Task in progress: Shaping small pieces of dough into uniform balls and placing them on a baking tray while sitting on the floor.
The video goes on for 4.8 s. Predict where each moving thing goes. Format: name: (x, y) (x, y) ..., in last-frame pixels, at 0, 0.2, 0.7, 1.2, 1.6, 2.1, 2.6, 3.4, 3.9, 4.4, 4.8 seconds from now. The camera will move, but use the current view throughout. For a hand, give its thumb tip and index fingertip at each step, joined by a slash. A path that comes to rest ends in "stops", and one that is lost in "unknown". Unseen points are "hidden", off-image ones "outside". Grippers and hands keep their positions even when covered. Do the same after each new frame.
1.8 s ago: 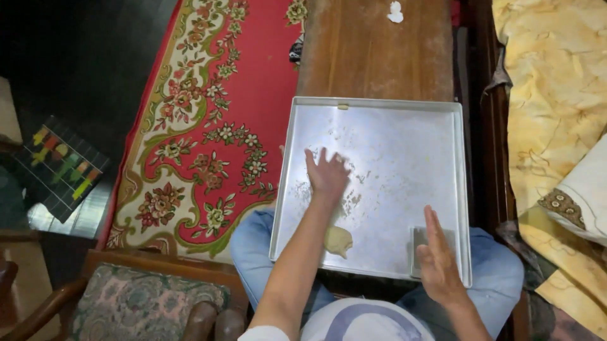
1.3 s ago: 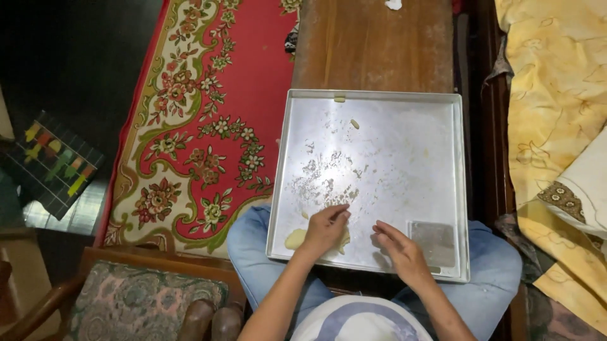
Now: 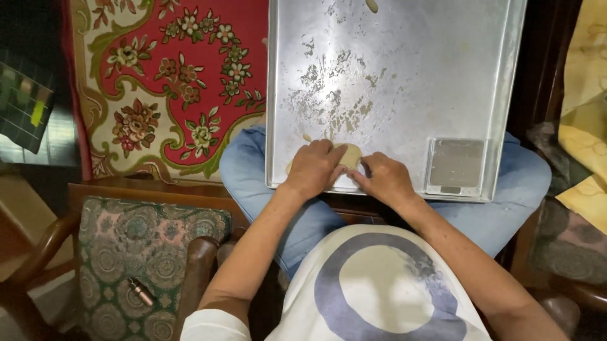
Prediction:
small pinch of pale dough: hidden hidden (377, 171) (437, 160) (435, 156) (435, 156) (438, 158) (442, 157) (386, 175) stops
left hand: (341, 167)/(345, 146) (340, 164)/(343, 145) (340, 164)/(344, 144) (345, 166)/(347, 146) (342, 165)/(342, 144) (343, 165)/(344, 145) (344, 166)/(346, 145) (351, 160)/(353, 142) (375, 175)/(379, 167) (376, 176)/(379, 165) (374, 179)/(375, 175)
right hand: (352, 175)/(364, 165) (352, 170)/(358, 166) (379, 174)/(381, 173) (450, 169)/(452, 168) (380, 168)/(380, 165) (357, 169)/(360, 166) (446, 168)/(444, 165) (437, 162)/(444, 157) (393, 176)/(395, 166) (389, 170)/(389, 166) (390, 176)/(389, 173)

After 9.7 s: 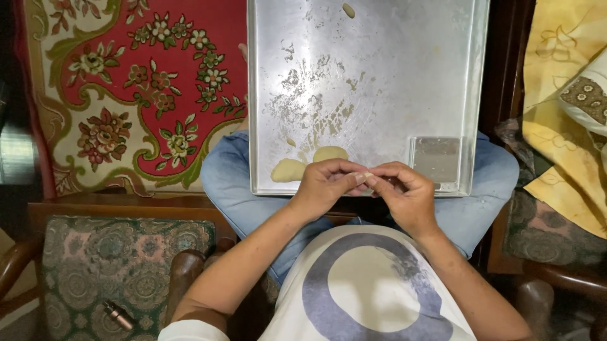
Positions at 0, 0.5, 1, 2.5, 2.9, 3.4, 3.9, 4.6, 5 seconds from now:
right hand: (369, 178)/(371, 172) (370, 182)/(371, 172) (366, 187)/(369, 177) (372, 185)/(375, 179) (379, 185)/(381, 177) (366, 186)/(367, 174) (368, 182)/(372, 174) (379, 185)/(386, 176) (370, 184)/(374, 170)

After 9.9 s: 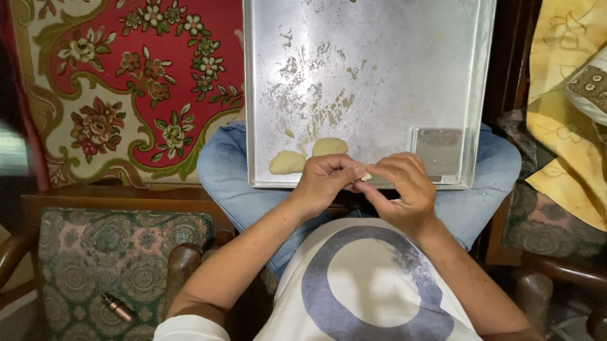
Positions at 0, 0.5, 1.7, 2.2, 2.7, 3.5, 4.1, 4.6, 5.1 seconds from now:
left hand: (359, 169)/(362, 172) (360, 182)/(362, 179) (365, 177)/(368, 165) (359, 176)/(361, 165) (365, 185)/(370, 166) (358, 171)/(360, 163) (365, 176)/(367, 167) (358, 174)/(360, 164) (366, 177)/(368, 167)
right hand: (359, 181)/(369, 165) (370, 184)/(363, 174) (369, 176)/(371, 171) (376, 178)/(381, 175) (374, 177)/(370, 169) (383, 180)/(388, 172) (364, 184)/(373, 172) (385, 179)/(390, 172) (368, 184)/(374, 175)

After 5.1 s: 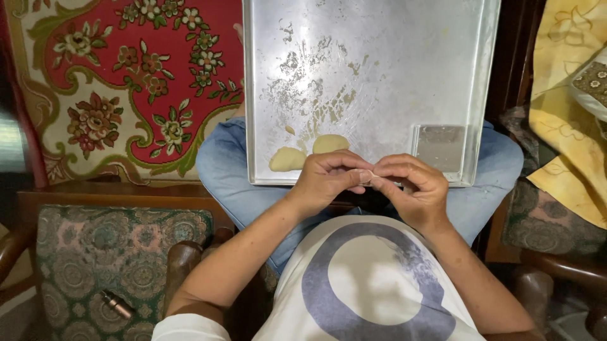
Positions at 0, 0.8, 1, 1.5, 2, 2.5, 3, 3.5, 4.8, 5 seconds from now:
left hand: (368, 174)/(369, 164) (368, 181)/(376, 168) (365, 175)/(371, 167) (362, 161)/(371, 163) (370, 174)/(369, 161) (364, 174)/(367, 166) (369, 173)/(375, 162) (365, 170)/(370, 163) stops
right hand: (370, 182)/(376, 173) (376, 177)/(370, 172) (377, 172)/(375, 161) (375, 170)/(375, 158) (375, 172)/(375, 167) (381, 176)/(384, 174) (379, 176)/(375, 169) (367, 177)/(372, 164) (375, 168)/(378, 159) (371, 174)/(375, 162)

